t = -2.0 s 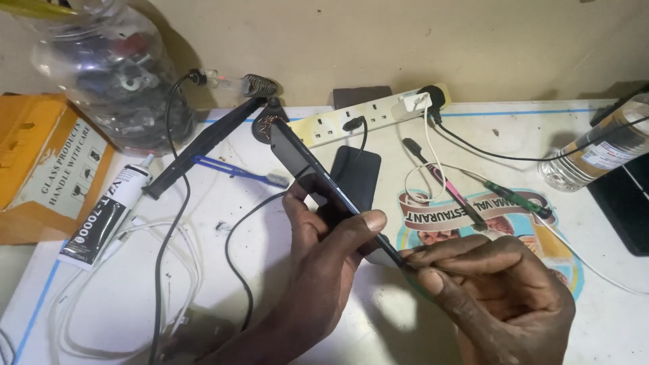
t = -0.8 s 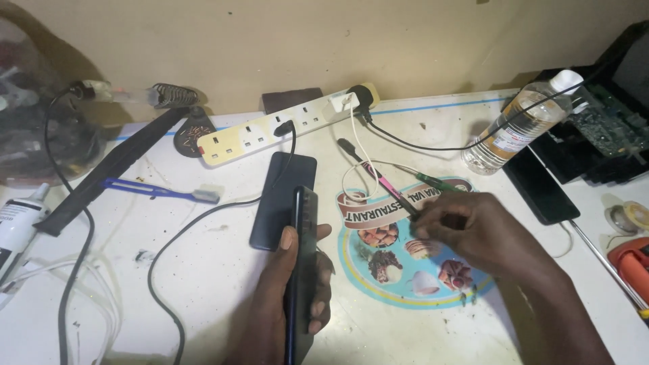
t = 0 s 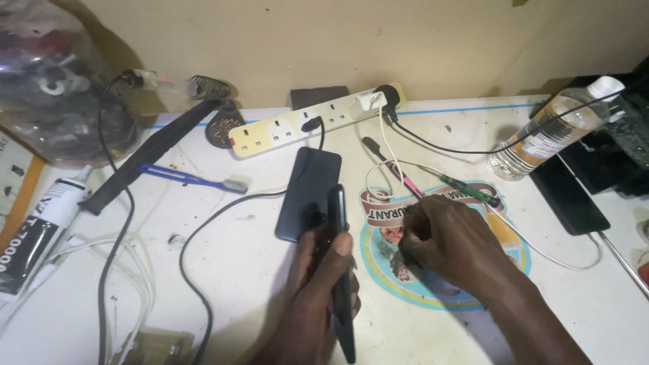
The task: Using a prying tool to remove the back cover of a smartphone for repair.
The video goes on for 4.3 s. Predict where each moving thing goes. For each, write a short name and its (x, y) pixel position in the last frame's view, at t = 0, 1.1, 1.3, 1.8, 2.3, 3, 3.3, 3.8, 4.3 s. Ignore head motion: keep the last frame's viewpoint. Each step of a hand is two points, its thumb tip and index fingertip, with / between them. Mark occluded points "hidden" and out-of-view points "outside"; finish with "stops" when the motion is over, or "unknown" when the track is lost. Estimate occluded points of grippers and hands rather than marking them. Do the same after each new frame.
dark blue smartphone with fingerprint sensor: (342, 272) (369, 286) (367, 285) (360, 283) (353, 285) (347, 276) (348, 278) (351, 282) (342, 274)
small SIM card tray: hidden hidden hidden hidden hidden hidden hidden (388, 249) (376, 244)
left hand: (346, 239)/(347, 234) (405, 307)/(368, 204) (404, 306)/(352, 209) (397, 301)/(341, 207) (394, 296)/(329, 207) (380, 289)/(319, 196) (377, 293)/(323, 200) (378, 293)/(332, 200) (370, 280)/(317, 194)
right hand: (410, 239)/(411, 232) (412, 246)/(425, 240) (400, 256)/(419, 256) (385, 255)/(401, 253) (383, 259)/(400, 266) (382, 242)/(397, 238) (388, 245)/(397, 235) (395, 254)/(398, 239) (379, 236)/(385, 246)

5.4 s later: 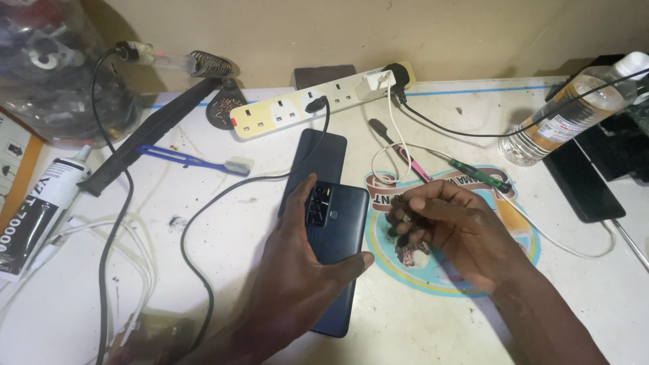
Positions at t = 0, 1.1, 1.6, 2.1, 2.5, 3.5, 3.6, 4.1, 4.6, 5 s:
dark blue smartphone with fingerprint sensor: (337, 253) (337, 255) (338, 257) (340, 264) (384, 302) hidden hidden hidden hidden (386, 306)
black phone case: hidden hidden hidden hidden hidden outside outside outside outside (197, 150)
left hand: (367, 255)/(309, 175) (373, 274)/(317, 174) (363, 246)/(319, 176) (363, 252)/(320, 183) (397, 315)/(374, 225) unknown
right hand: (415, 204)/(411, 205) (394, 259)/(370, 257) (392, 204)/(391, 202) (459, 209)/(447, 191) (407, 195)/(400, 196) (174, 193)/(154, 194) (161, 192)/(141, 184) outside (50, 185)/(81, 182) (244, 108)/(249, 117)

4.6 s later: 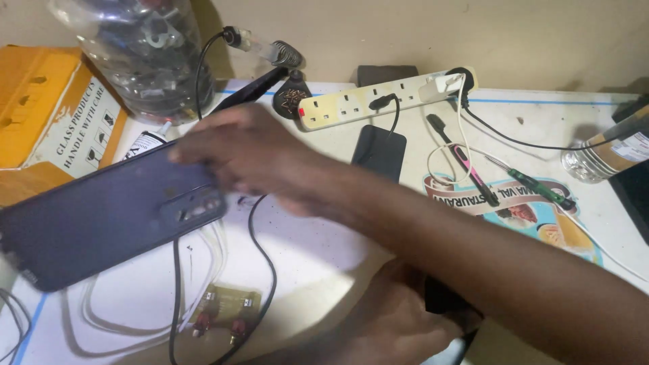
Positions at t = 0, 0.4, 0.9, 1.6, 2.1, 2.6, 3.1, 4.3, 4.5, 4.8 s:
dark blue smartphone with fingerprint sensor: hidden (466, 308) (463, 306) (454, 310) (425, 302) (415, 303) (451, 319) (432, 300) (425, 291) (430, 286)
black phone case: (112, 215) (296, 136) (308, 221) (604, 228) (631, 269) (642, 261) outside (647, 246) stops
right hand: (173, 155)/(184, 155) (328, 100)/(334, 109) (331, 171)/(353, 166) outside outside outside (626, 303)/(598, 283) (588, 294)/(586, 278) (589, 289)/(590, 274) (578, 282)/(574, 267)

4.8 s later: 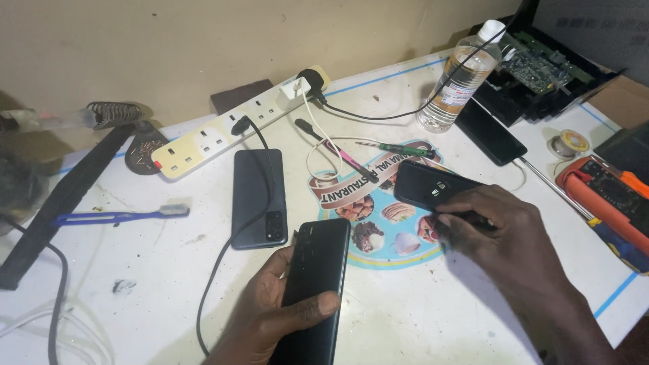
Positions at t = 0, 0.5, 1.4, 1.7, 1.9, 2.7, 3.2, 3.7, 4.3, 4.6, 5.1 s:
dark blue smartphone with fingerprint sensor: (314, 292) (284, 284) (287, 292) (284, 251) (284, 264) (326, 291) (323, 306) (323, 308) (321, 309) (320, 313) (347, 322)
thin metal prying tool: hidden hidden (335, 225) (373, 220) (382, 212) (407, 275) (409, 302) (404, 302) (392, 300) (387, 299) (422, 311)
left hand: (331, 296)/(332, 243) (301, 285)/(306, 229) (299, 265)/(312, 231) (287, 230)/(306, 203) (300, 251)/(311, 224) (375, 310)/(320, 254) (377, 293)/(334, 275) (374, 292)/(335, 277) (341, 281)/(329, 280) (345, 296)/(330, 280) (356, 282)/(349, 300)
right hand: (440, 225)/(434, 214) (388, 179)/(386, 172) (343, 235)/(350, 232) (382, 227)/(382, 208) (390, 224)/(395, 212) (405, 288)/(432, 275) (401, 310)/(424, 292) (465, 319)/(428, 295) (353, 299)/(293, 286) (467, 310)/(385, 301) (380, 327)/(434, 304)

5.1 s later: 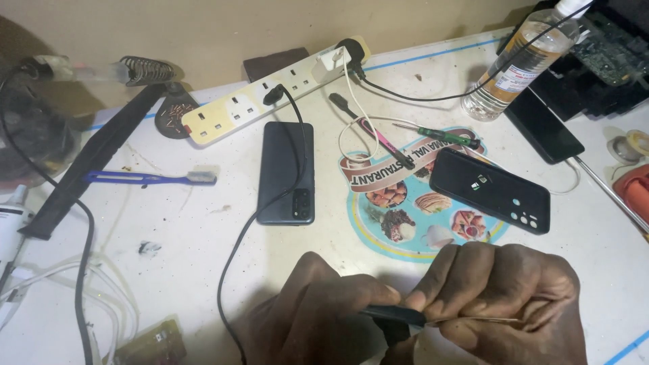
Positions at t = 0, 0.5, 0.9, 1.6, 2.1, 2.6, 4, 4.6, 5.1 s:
dark blue smartphone with fingerprint sensor: (390, 324) (371, 299) (390, 170) (402, 182) (396, 183) (394, 186) (379, 181) (390, 184) (385, 180)
thin metal prying tool: (472, 320) (476, 303) (448, 169) (472, 185) (466, 185) (474, 188) (475, 194) (481, 197) (475, 187)
left hand: (404, 281)/(394, 300) (430, 290)/(389, 264) (424, 180)/(406, 157) (434, 180)/(423, 166) (429, 181)/(419, 159) (419, 179)/(415, 147) (434, 185)/(399, 146) (446, 192)/(396, 155) (435, 168)/(396, 154)
right hand: (418, 329)/(489, 314) (456, 302)/(489, 296) (455, 179)/(489, 169) (465, 198)/(497, 187) (457, 197)/(491, 184) (447, 196)/(479, 191) (449, 190)/(489, 197) (451, 193)/(494, 198) (446, 179)/(473, 190)

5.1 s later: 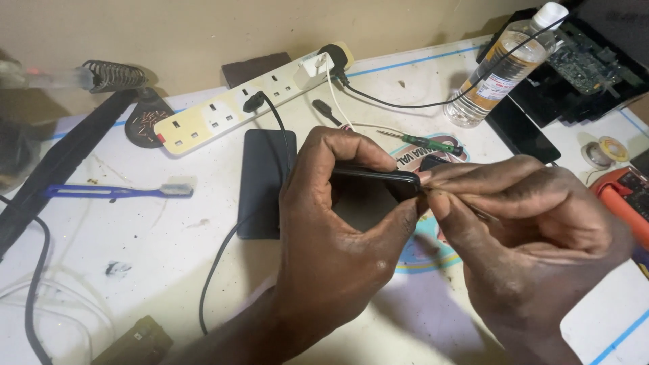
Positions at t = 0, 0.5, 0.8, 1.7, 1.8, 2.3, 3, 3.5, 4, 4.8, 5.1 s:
dark blue smartphone with fingerprint sensor: (370, 198) (366, 197) (364, 198) (379, 219) (379, 220) (373, 199) (365, 207) (370, 214) (383, 219) (357, 205) (352, 206)
thin metal prying tool: (461, 203) (448, 211) (437, 223) (446, 195) (446, 195) (449, 199) (442, 193) (466, 175) (465, 205) (460, 227) (457, 266)
left hand: (422, 185)/(381, 171) (410, 182)/(375, 170) (398, 185)/(374, 172) (419, 217)/(395, 171) (420, 217)/(394, 171) (409, 198)/(400, 165) (415, 200)/(391, 163) (386, 189)/(369, 151) (410, 206)/(393, 205) (388, 197)/(370, 201) (388, 196)/(369, 199)
right hand: (432, 194)/(460, 205) (419, 184)/(439, 195) (401, 190)/(441, 211) (431, 201)/(463, 208) (432, 201)/(461, 206) (429, 190)/(468, 219) (418, 198)/(462, 205) (444, 186)/(473, 175) (478, 216)/(506, 194) (444, 233)/(488, 227) (427, 250)/(439, 243)

